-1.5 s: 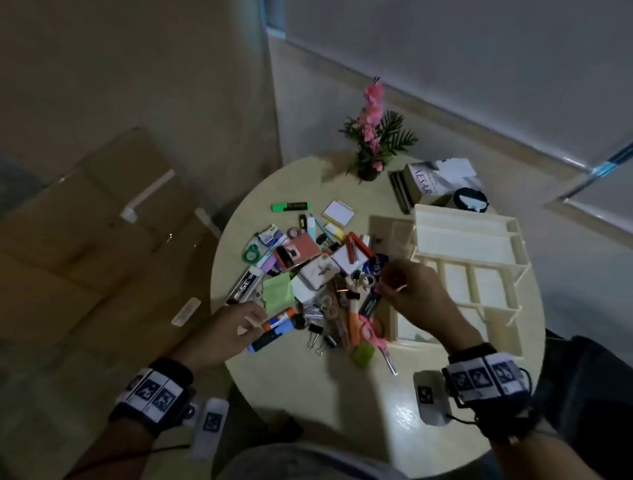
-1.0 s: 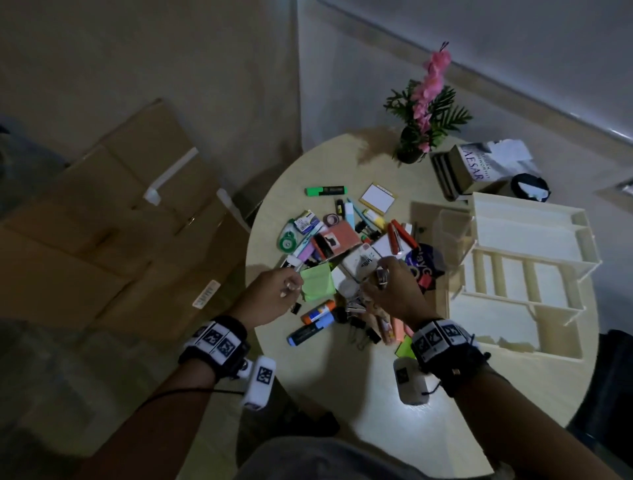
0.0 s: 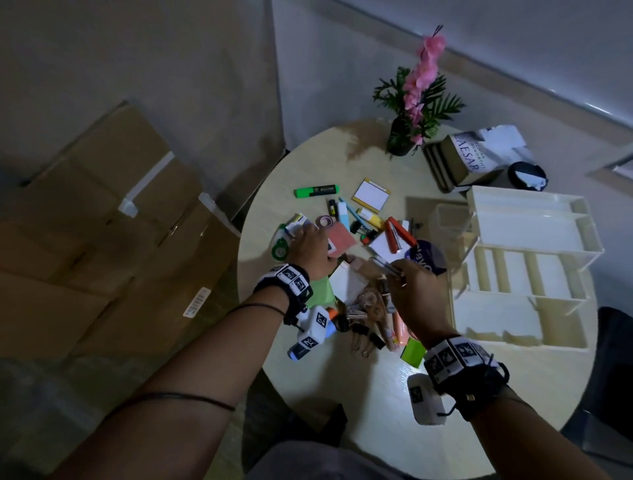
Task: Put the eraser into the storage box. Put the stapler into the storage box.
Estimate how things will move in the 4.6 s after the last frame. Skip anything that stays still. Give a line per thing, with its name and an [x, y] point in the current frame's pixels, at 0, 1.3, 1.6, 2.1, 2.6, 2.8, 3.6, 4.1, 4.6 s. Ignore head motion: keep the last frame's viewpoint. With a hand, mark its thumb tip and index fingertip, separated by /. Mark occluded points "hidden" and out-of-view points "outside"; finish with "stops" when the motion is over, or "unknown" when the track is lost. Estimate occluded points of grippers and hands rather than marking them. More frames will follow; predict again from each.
salmon-red flat box: [337, 239] [501, 332] [484, 318] [474, 314] [469, 305] [467, 304] stops
white Artline stamp pad: [387, 267] [538, 312] [527, 315] [539, 304] [536, 304] [532, 302] [531, 309] stops
red stapler: [398, 234] [398, 234] [398, 234] [398, 234] [398, 234] [398, 234] [398, 234] [393, 233] [402, 269]
left hand: [334, 259]/[323, 236] [507, 339]/[498, 329] [497, 332]/[499, 325] [490, 323]/[473, 308] [525, 341]/[477, 325] [525, 339]/[469, 322] [345, 315]/[353, 314] [316, 314]/[324, 311] [295, 263]/[294, 255]
right hand: [389, 278]/[390, 274] [544, 332]/[549, 317] [548, 330]/[548, 333] [527, 319]/[508, 324] [531, 324]/[513, 322] [529, 326]/[516, 321] [400, 264]/[400, 251] [387, 243]/[402, 236] [406, 252]/[399, 276]

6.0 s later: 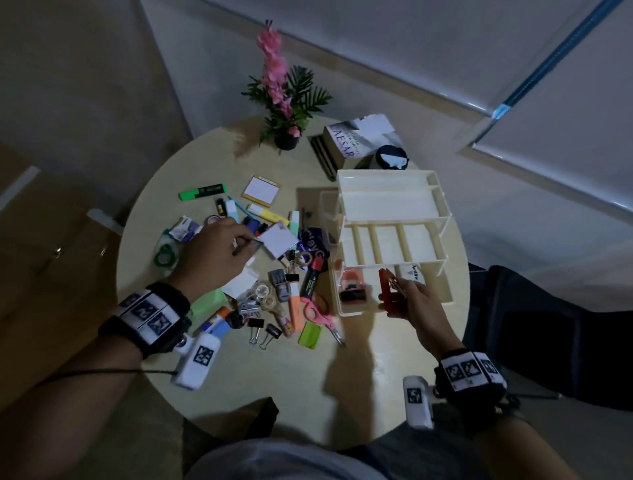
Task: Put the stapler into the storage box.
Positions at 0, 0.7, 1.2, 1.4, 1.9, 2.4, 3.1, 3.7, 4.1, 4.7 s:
red stapler: [391, 292] [385, 279] [398, 278] [402, 277] [396, 280] [400, 274] [398, 279] [408, 281] [407, 285] [397, 275]
blue stapler: [247, 239] [364, 284] [382, 284] [392, 281] [389, 273] [383, 272] [387, 272] [390, 271] [388, 271] [378, 276]
left hand: [254, 245]/[251, 246] [366, 303]/[368, 299] [387, 304]/[389, 297] [395, 301]/[398, 297] [384, 291]/[385, 294] [370, 294]/[373, 293] [386, 285]/[398, 272] [378, 283]/[382, 286] [375, 284]/[375, 289] [359, 292]/[363, 295]
right hand: [402, 281]/[388, 286] [385, 267]/[392, 289] [399, 269]/[407, 289] [406, 283]/[410, 291] [409, 280]/[411, 282] [398, 278]/[404, 280] [393, 284]/[398, 276] [407, 289]/[414, 288] [415, 285]/[418, 284] [399, 281]/[400, 278]

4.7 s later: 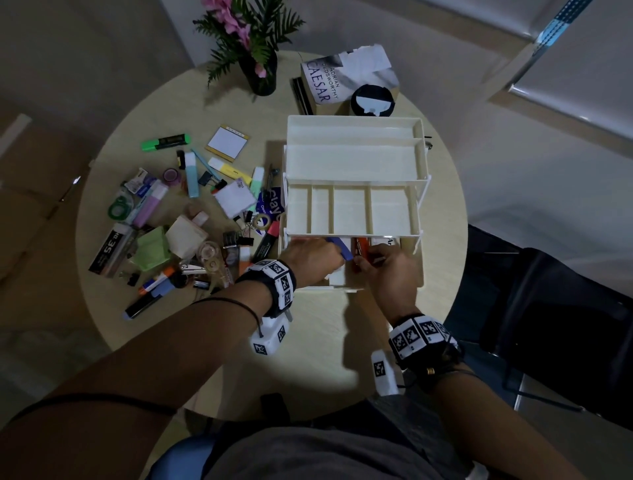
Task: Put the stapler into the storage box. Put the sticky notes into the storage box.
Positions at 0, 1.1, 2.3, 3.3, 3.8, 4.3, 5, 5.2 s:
blue stapler: [341, 248] [357, 243] stops
white sticky note pad: [185, 237] [185, 237] [187, 236] [202, 241] [243, 245] hidden hidden hidden
green sticky note pad: [151, 248] [151, 248] [151, 248] [150, 246] [223, 267] [317, 260] [307, 250] [304, 250]
left hand: [317, 264]/[321, 268] [360, 245]/[354, 258] [125, 278]/[138, 273] [141, 236]/[147, 224] [220, 250]/[223, 240] [285, 284]/[280, 258] [284, 283]/[285, 252] [276, 285]/[276, 252]
right hand: [361, 256]/[364, 253] [370, 262]/[368, 250] [182, 242]/[196, 229] [191, 233]/[191, 231] [227, 254]/[224, 252] [324, 262]/[315, 262] [318, 256]/[316, 257] [312, 258]/[315, 262]

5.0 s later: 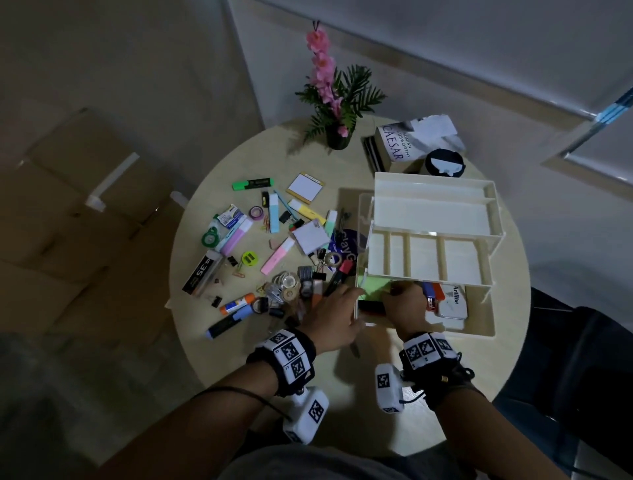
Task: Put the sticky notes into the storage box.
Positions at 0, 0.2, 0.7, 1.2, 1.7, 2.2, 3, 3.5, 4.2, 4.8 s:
lavender sticky note pad: [311, 237] [311, 237] [309, 235] [313, 237] [312, 286] [336, 286] [350, 292] [399, 312] hidden hidden
yellow-edged white note pad: [305, 188] [305, 188] [305, 188] [305, 188] [308, 186] [317, 188] [336, 260] [394, 303] [376, 290] [376, 289]
left hand: [364, 319]/[363, 289] [357, 320]/[355, 289] [276, 290]/[282, 279] [234, 263]/[240, 255] [299, 199]/[296, 188] [314, 198]/[297, 177] [318, 253]/[322, 244] [364, 309]/[356, 298] [364, 318]/[361, 296] [288, 302]/[291, 295]
right hand: [387, 296]/[385, 296] [383, 297]/[386, 302] [306, 239]/[320, 234] [288, 246]/[318, 226] [300, 289]/[314, 272] [334, 287]/[338, 284] [354, 293]/[354, 286] [402, 307]/[398, 310] [385, 293]/[386, 296] [383, 304]/[387, 303]

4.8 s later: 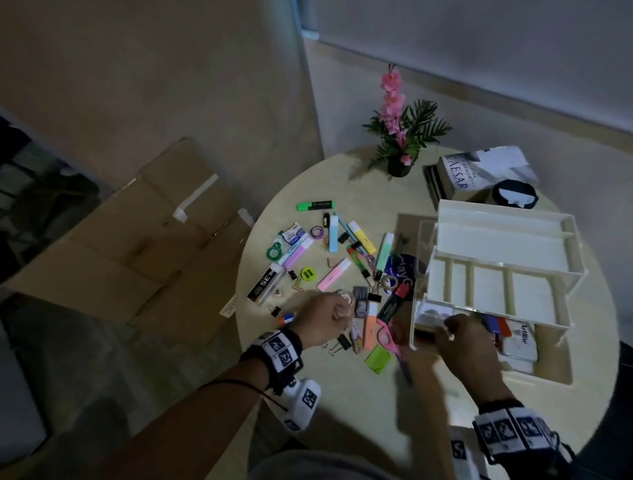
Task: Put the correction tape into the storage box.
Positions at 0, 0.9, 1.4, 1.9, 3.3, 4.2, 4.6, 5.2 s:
black staple box: [265, 284] [266, 279] [248, 290] [274, 294] [398, 353] [472, 331] [469, 326] [470, 320]
white and blue eraser: [293, 234] [293, 234] [291, 235] [303, 252] [483, 279] [486, 275] stops
left hand: [345, 319]/[348, 312] [264, 297]/[258, 288] [247, 307]/[239, 301] [267, 310]/[261, 303] [396, 376]/[386, 363] [485, 336]/[473, 337] [488, 343]/[480, 337] [437, 359]/[444, 346]
right hand: [441, 333]/[446, 332] [290, 247]/[296, 246] [283, 241]/[298, 234] [295, 256]/[300, 251] [494, 291]/[484, 287] [483, 369]/[478, 354] [489, 355]/[482, 351] [466, 341]/[470, 348]

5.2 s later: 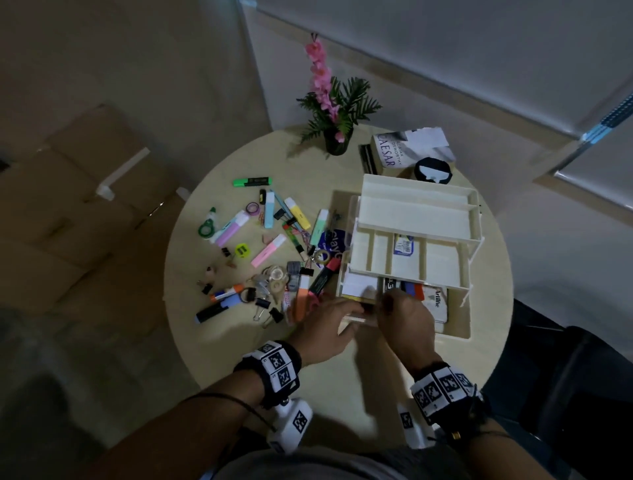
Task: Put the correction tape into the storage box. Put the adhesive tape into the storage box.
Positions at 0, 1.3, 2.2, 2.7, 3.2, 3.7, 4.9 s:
clear adhesive tape roll: [276, 274] [265, 273] [297, 275] [424, 307] [437, 294] [446, 294] [449, 297]
green correction tape dispenser: [208, 227] [208, 227] [213, 208] [360, 286] [414, 309] [426, 310] [432, 295]
left hand: [355, 323]/[363, 311] [203, 265]/[207, 257] [223, 217]/[213, 217] [360, 296]/[348, 292] [425, 317]/[408, 310] [441, 317]/[420, 311] [423, 319]/[427, 326]
right hand: [383, 306]/[386, 311] [256, 280]/[264, 277] [288, 292]/[300, 279] [426, 316]/[429, 314] [434, 326]/[443, 328] [438, 313]/[437, 313] [421, 331]/[418, 317]

